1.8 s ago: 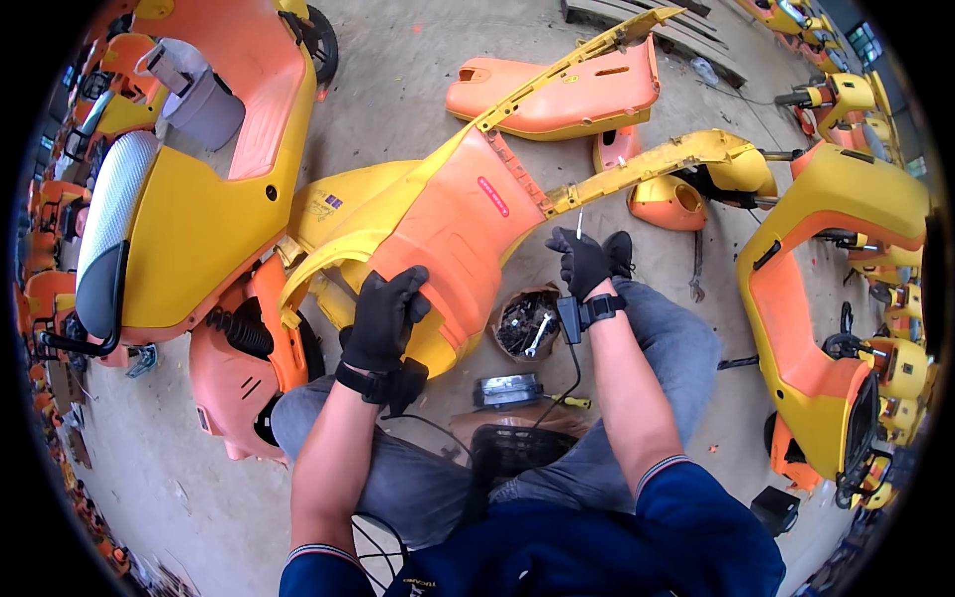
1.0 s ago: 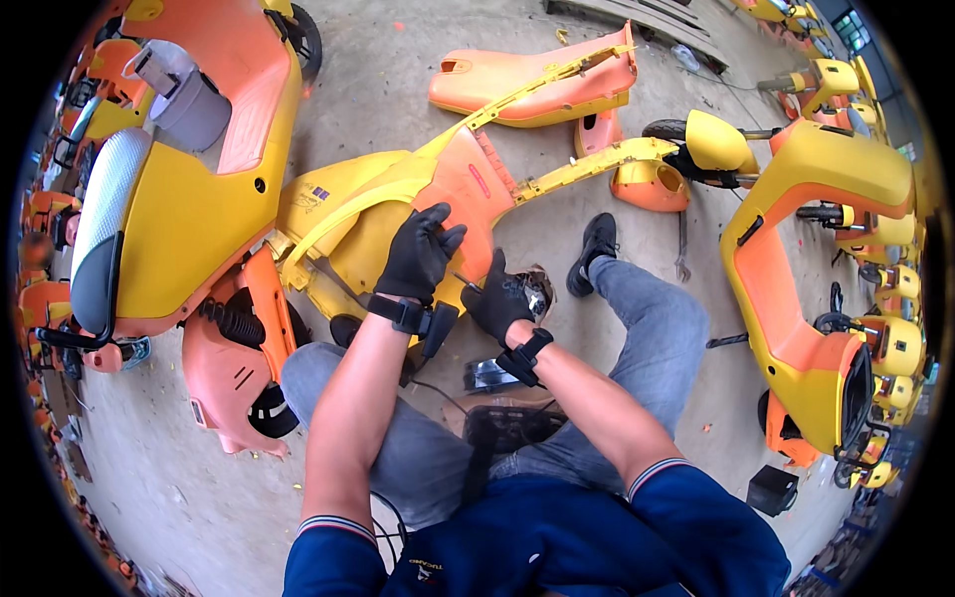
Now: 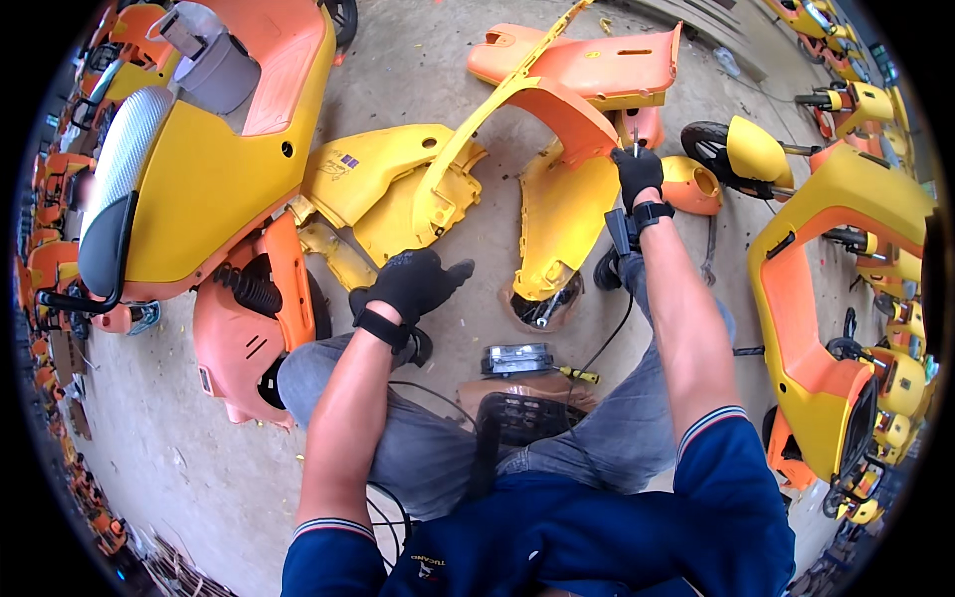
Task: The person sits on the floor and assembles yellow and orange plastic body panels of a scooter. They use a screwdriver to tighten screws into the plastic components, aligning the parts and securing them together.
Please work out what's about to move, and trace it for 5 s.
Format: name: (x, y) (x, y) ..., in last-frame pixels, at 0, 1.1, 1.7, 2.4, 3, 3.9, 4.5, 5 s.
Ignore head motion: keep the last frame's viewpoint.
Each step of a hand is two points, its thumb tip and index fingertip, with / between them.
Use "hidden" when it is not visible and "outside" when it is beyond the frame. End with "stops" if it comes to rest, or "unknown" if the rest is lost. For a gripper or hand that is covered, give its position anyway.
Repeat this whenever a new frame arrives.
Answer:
yellow and orange scooter body shell: (545, 157) (551, 163) (571, 123) (607, 108) (635, 187) (597, 137) (595, 77) (602, 85)
screwdriver with metal shaft: (636, 149) (589, 261) (651, 193) (734, 150) (771, 225) (668, 245) (673, 144) (691, 142)
left hand: (469, 271)/(435, 273) (471, 225)/(441, 233) (505, 194)/(487, 179) (492, 175)/(485, 180) (532, 285)/(569, 309) (517, 192)/(530, 198) (523, 190)/(527, 201) (496, 200)/(506, 210)
right hand: (613, 153)/(621, 163) (572, 262)/(574, 265) (633, 192)/(630, 203) (710, 152)/(704, 157) (738, 238)/(732, 230) (640, 249)/(660, 225) (654, 141)/(671, 142) (677, 134)/(683, 145)

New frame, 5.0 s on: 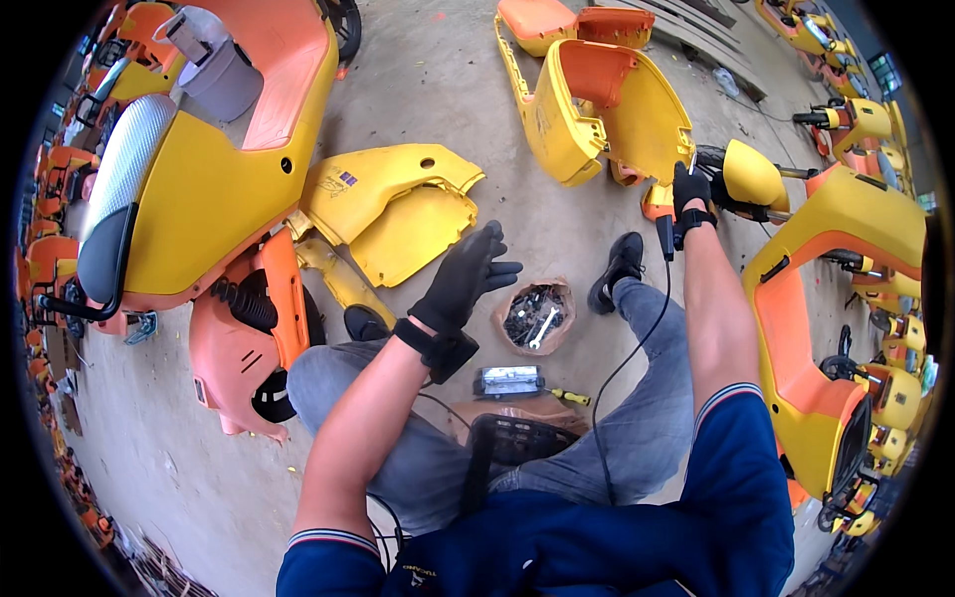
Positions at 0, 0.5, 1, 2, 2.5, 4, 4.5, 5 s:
short yellow plastic strip: (342, 279) (342, 279) (342, 279) (342, 279) (320, 286) (522, 241) (581, 232) (581, 232)
screwdriver with metal shaft: (691, 167) (641, 221) (559, 295) (453, 310) (386, 329) (488, 297) (489, 211) (474, 205)
left hand: (493, 227)/(503, 236) (516, 266)/(524, 269) (527, 286)/(527, 290) (469, 331)/(472, 323) (433, 321)/(430, 299) (437, 310)/(439, 296) (429, 317)/(430, 300) (434, 317)/(433, 302)
right hand: (677, 159)/(684, 170) (631, 219)/(624, 228) (548, 310)/(549, 308) (441, 322)/(450, 320) (371, 344)/(391, 328) (484, 294)/(483, 303) (488, 193)/(485, 195) (469, 180)/(473, 184)

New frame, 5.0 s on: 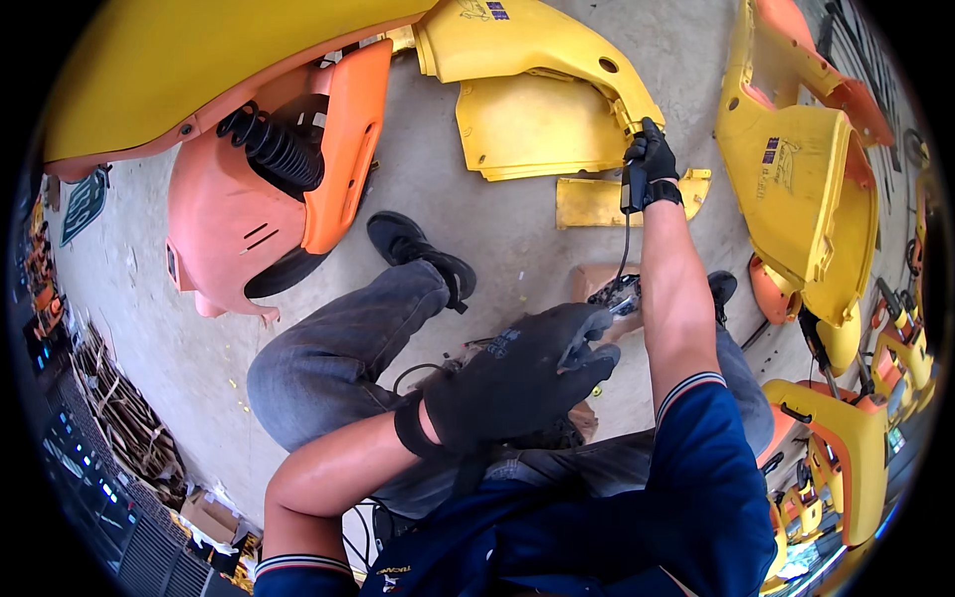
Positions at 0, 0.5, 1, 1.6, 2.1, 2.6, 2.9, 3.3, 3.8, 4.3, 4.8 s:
yellow side panel with logo: (534, 33) (596, 36) (689, 85) (616, 295) (531, 296) (494, 281) (510, 311) (516, 318) (509, 281) (509, 297) (522, 338)
long curved yellow trim panel: hidden (676, 185) (676, 185) (676, 185) (676, 185) (676, 185) (662, 151) (661, 142) (801, 195) (872, 423) (829, 525)
wide flat yellow body panel: (537, 127) (555, 138) (605, 194) stops
screwdriver with metal shaft: (633, 146) (681, 196) (747, 280) (752, 345) (695, 309) (663, 235) (652, 221) (650, 208) (713, 204) (844, 364) (828, 388)
left hand: (604, 367)/(601, 325) (614, 354)/(609, 321) (637, 358)/(625, 310) (629, 321)/(602, 225) (605, 297)/(587, 238) (552, 258)/(527, 249) (553, 280)/(545, 243) (580, 279)/(551, 245) (552, 264)/(552, 240) (551, 295)/(568, 192) (616, 395)/(647, 296)
right hand: (646, 118)/(646, 125) (714, 152)/(715, 148) (801, 228)/(798, 230) (762, 316)/(753, 306) (664, 324)/(645, 296) (681, 208)/(672, 205) (675, 197)/(666, 196) (684, 180)/(675, 179) (779, 173)/(769, 160) (896, 367)/(899, 361) (882, 385)/(887, 392)

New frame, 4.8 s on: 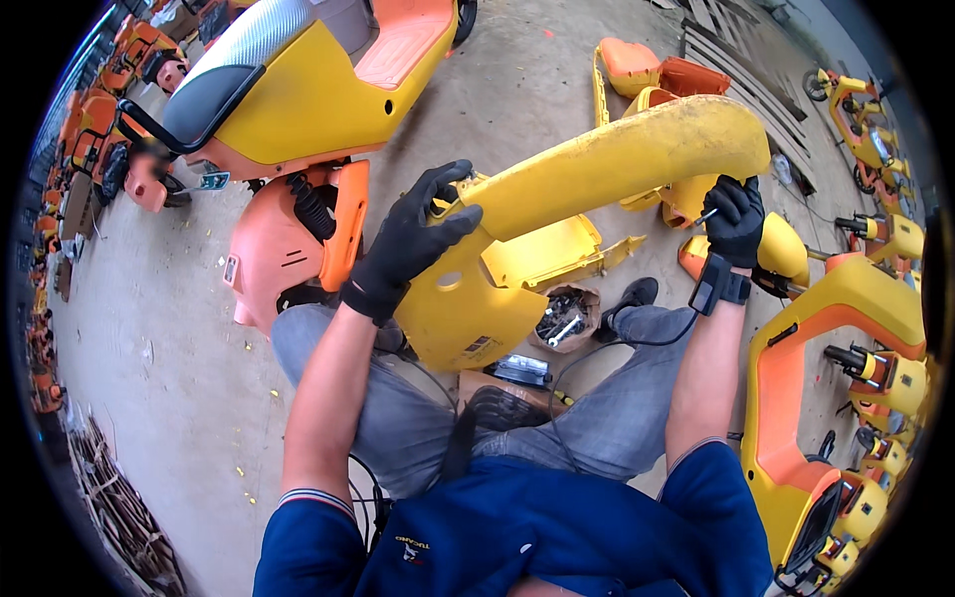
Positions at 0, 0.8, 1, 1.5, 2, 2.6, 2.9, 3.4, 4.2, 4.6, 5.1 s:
yellow side panel with logo: (455, 284) (499, 309) (501, 309) (500, 308) (502, 307) (499, 307) (497, 308) (500, 308) (493, 312) (489, 325) (498, 326)
long curved yellow trim panel: (627, 157) (671, 173) (673, 168) (702, 171) (709, 177) (701, 183) (693, 186) (684, 184) (652, 195) (635, 198) (627, 197)
screwdriver with metal shaft: (706, 216) (606, 261) (594, 264) (615, 256) (621, 256) (611, 256) (607, 257) (606, 258) (610, 254) (617, 250) (627, 242)
left hand: (468, 214)/(462, 172) (511, 213)/(510, 193) (515, 212)/(509, 192) (528, 231)/(502, 166) (539, 229)/(529, 186) (546, 225)/(524, 188) (544, 220)/(512, 202) (548, 224)/(509, 219) (554, 205)/(528, 217) (564, 201)/(540, 210) (572, 194)/(555, 195)
right hand: (750, 174)/(747, 166) (614, 188)/(614, 189) (603, 195)/(603, 182) (626, 189)/(629, 171) (634, 191)/(639, 175) (621, 197)/(628, 179) (617, 199)/(624, 184) (618, 200)/(620, 185) (621, 191)/(623, 184) (629, 184)/(631, 188) (641, 181)/(643, 188)

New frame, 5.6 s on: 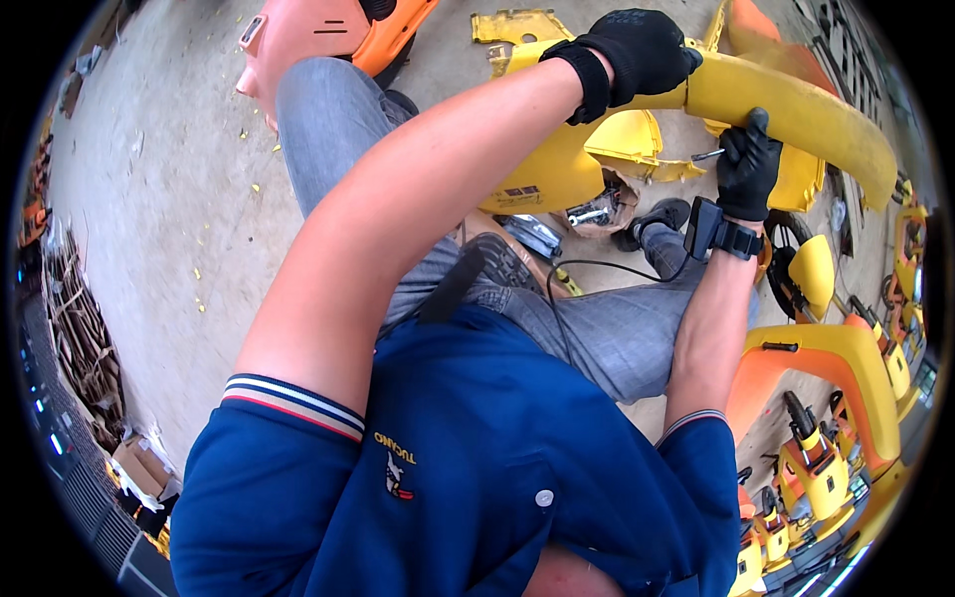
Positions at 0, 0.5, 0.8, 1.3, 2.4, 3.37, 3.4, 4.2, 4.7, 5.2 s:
yellow side panel with logo: (549, 161) (546, 159) (545, 162) (546, 142) (541, 157) (543, 152) (544, 152) (547, 154) (543, 165) (544, 168)
screwdriver with metal shaft: (712, 154) (705, 153) (699, 152) (708, 172) (694, 159) (698, 159) (699, 160) (689, 158) (676, 153) (676, 151)
left hand: (694, 60)/(670, 56) (684, 82)/(662, 60) (680, 76)/(656, 48) (668, 74)/(639, 39) (658, 83)/(634, 51) (670, 80)/(632, 61) (669, 75)/(631, 62) (678, 50)/(665, 47) (695, 57)/(687, 50) (706, 62)/(685, 51)
right hand: (755, 114)/(761, 121) (752, 114)/(757, 117) (746, 114)/(755, 117) (759, 121)/(760, 125) (745, 113)/(745, 119) (750, 112)/(745, 109) (749, 112)/(745, 109) (731, 104)/(732, 111) (738, 110)/(735, 113) (722, 113)/(722, 117)

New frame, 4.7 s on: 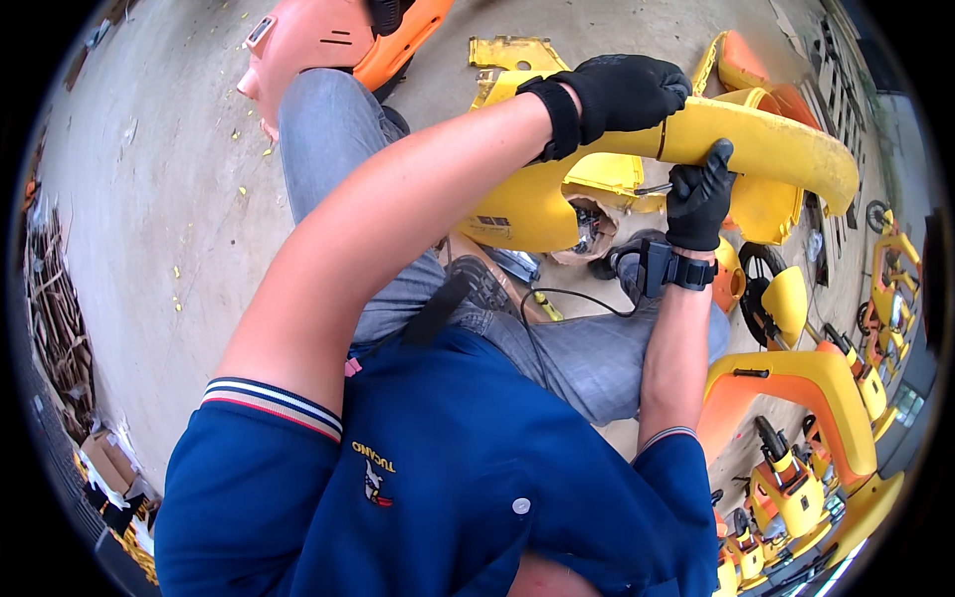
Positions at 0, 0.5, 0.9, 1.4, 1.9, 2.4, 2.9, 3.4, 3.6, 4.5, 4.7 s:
screwdriver with metal shaft: (657, 188) (657, 186) (655, 184) (645, 183) (712, 229) (819, 273) (837, 272) (831, 267) hidden hidden hidden
left hand: (683, 98)/(675, 91) (693, 104)/(674, 91) (683, 97)/(677, 91) (674, 94)/(668, 89) (673, 92)/(667, 87) (668, 97)/(665, 91) (664, 95)/(664, 88) (662, 95)/(661, 88) (657, 96)/(661, 79) (657, 113)/(654, 85) (651, 105)/(650, 81)
right hand: (720, 148)/(716, 151) (703, 151)/(703, 155) (710, 144)/(720, 140) (702, 140)/(704, 142) (782, 200)/(764, 183) (871, 244)/(867, 235) (868, 227)/(866, 218) (863, 223)/(865, 214) (860, 219)/(863, 212) (860, 220)/(867, 210) (863, 214)/(871, 207)

